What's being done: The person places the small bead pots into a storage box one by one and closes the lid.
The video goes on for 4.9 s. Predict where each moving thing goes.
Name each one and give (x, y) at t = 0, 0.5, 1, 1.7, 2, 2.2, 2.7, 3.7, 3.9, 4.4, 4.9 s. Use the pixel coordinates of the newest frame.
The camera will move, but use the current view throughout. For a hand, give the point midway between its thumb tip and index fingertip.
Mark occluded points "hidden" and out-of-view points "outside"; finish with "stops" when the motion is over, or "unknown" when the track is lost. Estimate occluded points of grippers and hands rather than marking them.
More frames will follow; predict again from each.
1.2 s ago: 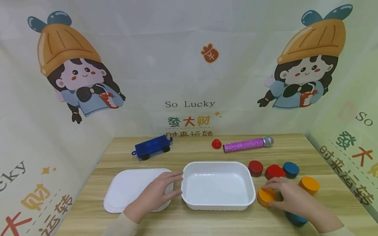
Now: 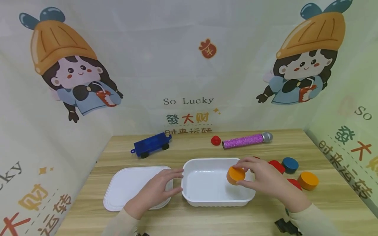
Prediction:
round orange bead pot: (236, 175) (209, 174) (196, 176) stops
round blue bead pot: (296, 210) (296, 210) (296, 210) (296, 210) (296, 210) (296, 210) (296, 210) (296, 210) (296, 210) (296, 209) (287, 203)
right hand: (228, 172) (201, 171) (189, 172) (191, 171) (205, 172) (215, 173) (239, 178) (277, 196) (279, 198) (281, 202) (271, 198)

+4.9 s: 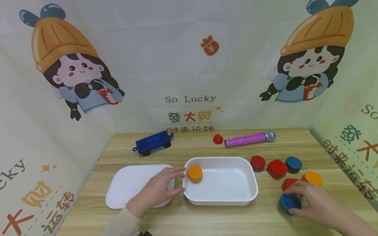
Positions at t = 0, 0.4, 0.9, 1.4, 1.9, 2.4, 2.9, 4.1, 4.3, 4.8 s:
round blue bead pot: (290, 204) (273, 185) (238, 180) (213, 188) (203, 189) (196, 191) stops
right hand: (274, 198) (258, 180) (228, 175) (206, 184) (196, 185) (190, 187) (190, 186) (240, 178) (251, 175) (268, 171)

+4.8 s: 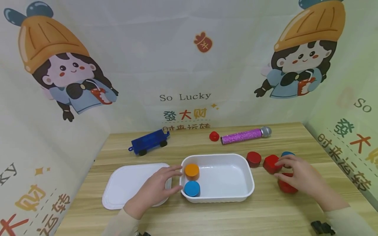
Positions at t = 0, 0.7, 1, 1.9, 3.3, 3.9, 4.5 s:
square red bead pot: (287, 184) (289, 183) (289, 184) (257, 168) (211, 172) (207, 172) (207, 172)
right hand: (264, 167) (274, 179) (278, 180) (248, 166) (205, 170) (202, 169) (218, 158)

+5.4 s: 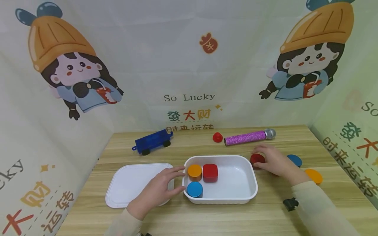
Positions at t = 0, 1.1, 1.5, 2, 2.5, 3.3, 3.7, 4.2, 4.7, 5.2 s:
round red bead pot: (257, 161) (260, 157) (252, 161) (230, 177) (216, 185) (213, 189) stops
right hand: (244, 156) (248, 155) (241, 160) (222, 176) (210, 182) (206, 186) (213, 180) (238, 165) (265, 162) (266, 161)

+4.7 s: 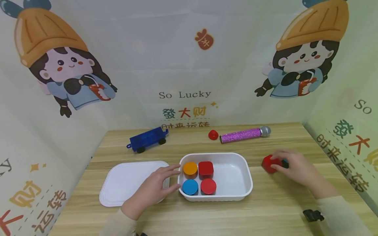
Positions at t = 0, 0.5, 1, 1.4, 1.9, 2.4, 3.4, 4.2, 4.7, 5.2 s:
square red bead pot: (271, 164) (271, 164) (272, 164) (263, 157) (237, 161) (226, 170) (222, 169) stops
right hand: (260, 160) (261, 159) (261, 160) (252, 156) (230, 160) (218, 168) (225, 164) (269, 165) (285, 171) (288, 170)

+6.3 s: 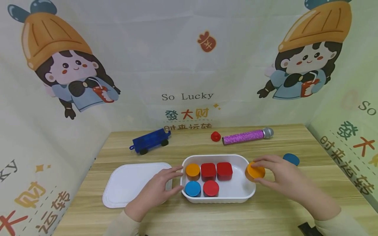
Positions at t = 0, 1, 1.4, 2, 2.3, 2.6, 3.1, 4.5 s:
round orange bead pot: (255, 172) (228, 187) stops
round blue bead pot: (291, 159) (291, 159) (291, 159) (291, 159) (291, 159) (291, 159) (291, 162) (252, 165)
right hand: (245, 170) (220, 184) (220, 183) (242, 165) (258, 159) (268, 155) (274, 157) (240, 164)

